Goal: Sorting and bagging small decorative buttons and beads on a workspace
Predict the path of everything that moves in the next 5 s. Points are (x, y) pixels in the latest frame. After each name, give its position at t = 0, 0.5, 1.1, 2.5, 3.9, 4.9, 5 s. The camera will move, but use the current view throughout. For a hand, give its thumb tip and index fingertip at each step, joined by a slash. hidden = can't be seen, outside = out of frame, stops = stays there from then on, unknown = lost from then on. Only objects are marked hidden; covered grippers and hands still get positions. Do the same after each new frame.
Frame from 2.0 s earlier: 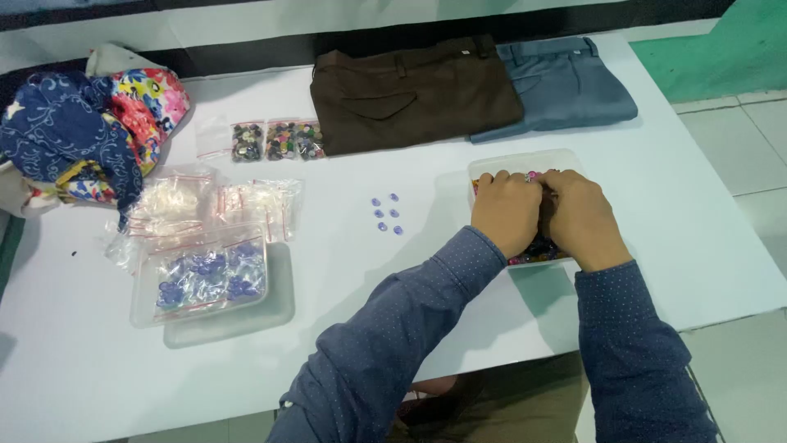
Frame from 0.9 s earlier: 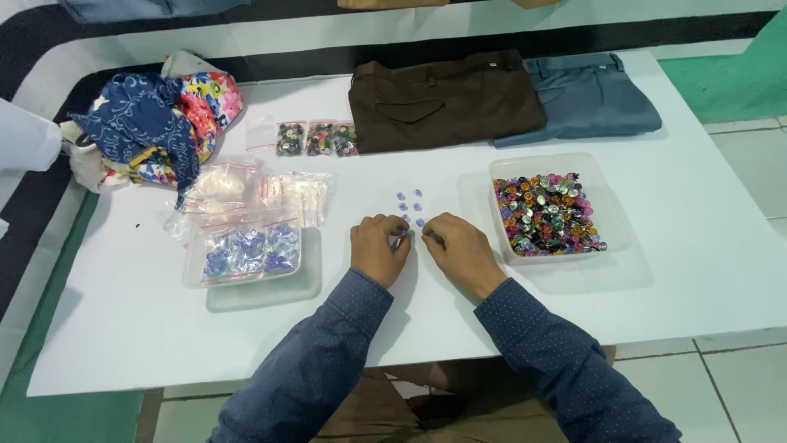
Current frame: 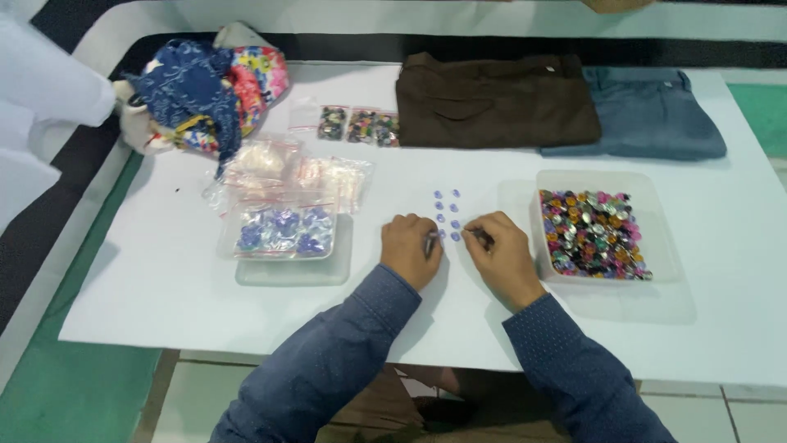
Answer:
small clear zip bag: hidden hidden hidden (357, 183) (358, 184) (430, 162) (432, 161)
left hand: (436, 245)/(433, 235) (407, 193)/(402, 191) (407, 193)/(406, 196) (429, 215)/(426, 209) (426, 219)/(423, 218) (424, 182)/(426, 181) (425, 181)/(428, 181)
right hand: (463, 234)/(466, 228) (434, 206)/(436, 200) (358, 197)/(353, 172) (353, 167)/(349, 143) (366, 179)/(362, 173) (441, 163)/(441, 160) (438, 165)/(439, 163)

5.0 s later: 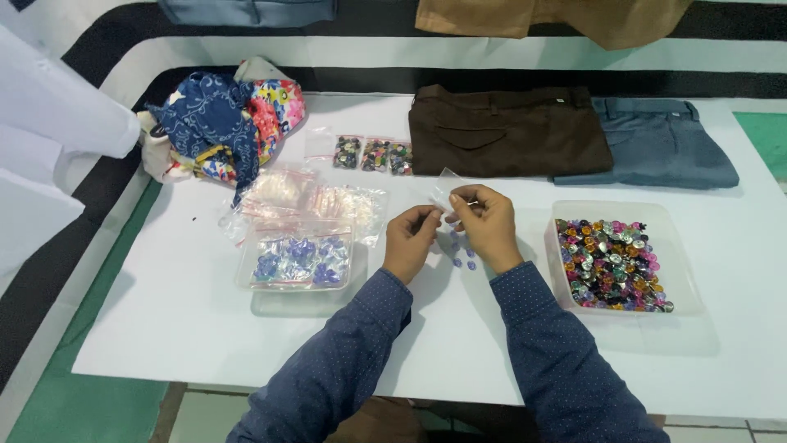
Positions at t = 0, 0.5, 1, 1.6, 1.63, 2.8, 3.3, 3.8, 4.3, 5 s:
small clear zip bag: (445, 193) (448, 185) (436, 214) (435, 196) (435, 196) (439, 226) (429, 216) stops
left hand: (438, 213)/(441, 213) (433, 209)/(437, 214) (439, 210)/(433, 223) (440, 213)/(433, 227) (440, 215)/(433, 228) (454, 232)/(446, 194) (450, 220)/(431, 189) stops
right hand: (452, 198)/(452, 195) (462, 191)/(489, 168) (436, 222)/(433, 205) (453, 209)/(447, 198) (453, 209)/(447, 198) (449, 211)/(450, 204) (470, 194)/(468, 194) (466, 214)/(462, 208) (446, 220)/(445, 213) (436, 203)/(434, 191)

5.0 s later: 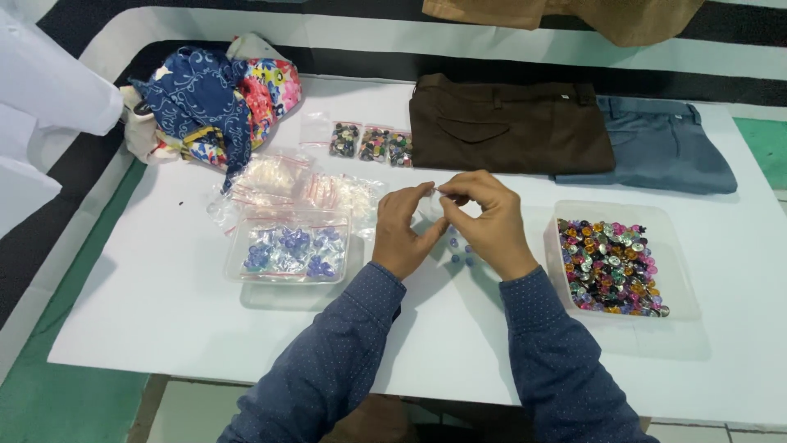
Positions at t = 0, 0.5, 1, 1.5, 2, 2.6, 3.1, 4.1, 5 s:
right hand: (441, 201)/(440, 189) (452, 202)/(451, 197) (454, 202)/(452, 199) (468, 211)/(466, 203) (461, 235)/(453, 225) (461, 198)/(461, 185) (471, 245)/(465, 229) (464, 202)/(462, 189) (461, 270)/(451, 265)

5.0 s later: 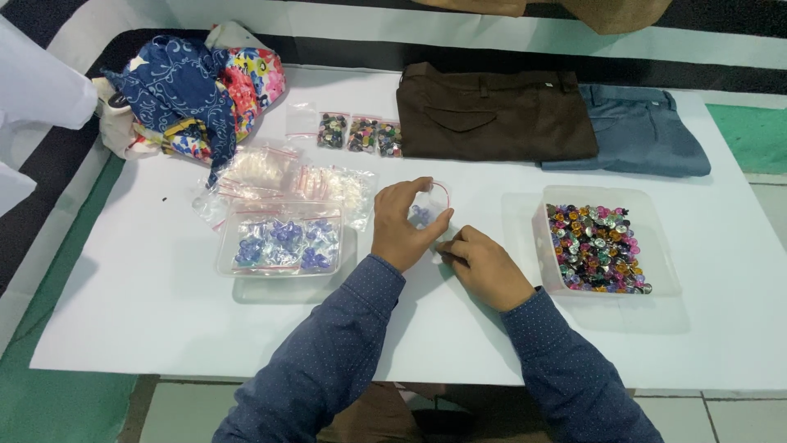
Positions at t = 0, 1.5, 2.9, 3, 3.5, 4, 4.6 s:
small clear zip bag: (427, 207) (446, 217) (446, 234) (445, 242) (359, 241) (256, 226) (255, 236)
left hand: (449, 212)/(430, 181) (439, 208)/(435, 201) (428, 227)/(428, 220) (431, 233)/(430, 226) (349, 234)/(354, 218) (199, 242)/(185, 193) (226, 264)/(220, 264)
right hand: (451, 257)/(441, 253) (455, 218)/(450, 206) (454, 232)/(454, 224) (450, 242)/(451, 231) (360, 258)/(364, 250) (254, 210)/(246, 198) (249, 233)/(242, 226)

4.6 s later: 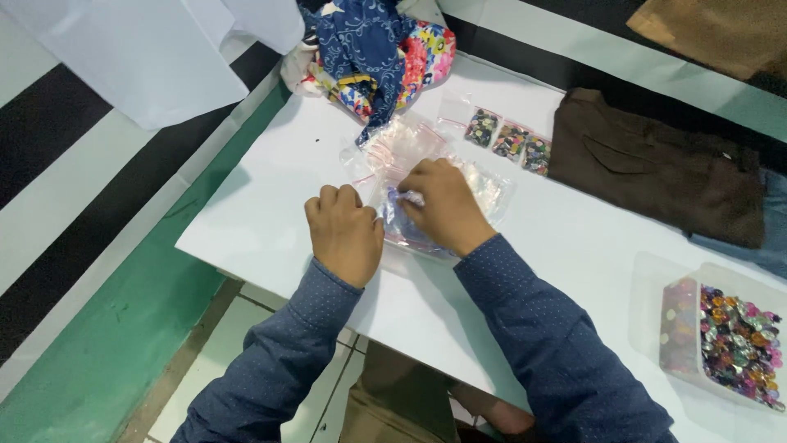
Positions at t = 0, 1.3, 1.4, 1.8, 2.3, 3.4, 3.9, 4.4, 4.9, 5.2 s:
left hand: (375, 224)/(370, 222) (707, 354)/(727, 342) (745, 348)/(763, 336) (742, 346)/(749, 337) (724, 295)/(732, 289) (724, 336)/(719, 330) (763, 345)/(780, 343) (716, 326)/(719, 324) (727, 330)/(733, 334) (747, 300)/(764, 304)
right hand: (402, 202)/(399, 193) outside outside outside/(779, 345) (745, 344)/(750, 321) outside outside outside outside outside

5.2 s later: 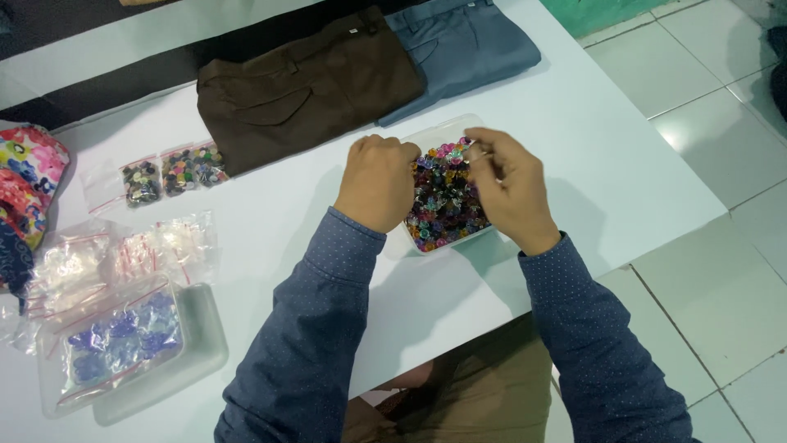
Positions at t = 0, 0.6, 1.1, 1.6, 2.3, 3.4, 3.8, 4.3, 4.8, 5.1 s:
left hand: (399, 171)/(415, 161) (453, 215)/(450, 196) (413, 186)/(418, 170) (401, 171)/(418, 156) (382, 169)/(405, 159) (375, 176)/(396, 149) stops
right hand: (476, 152)/(462, 134) (529, 125)/(494, 109) (529, 125)/(491, 112) (455, 159)/(446, 146) (421, 214)/(407, 216) (423, 235)/(414, 201) (445, 187)/(441, 167) (447, 180)/(445, 163) (441, 192)/(435, 172) (433, 194)/(432, 185)

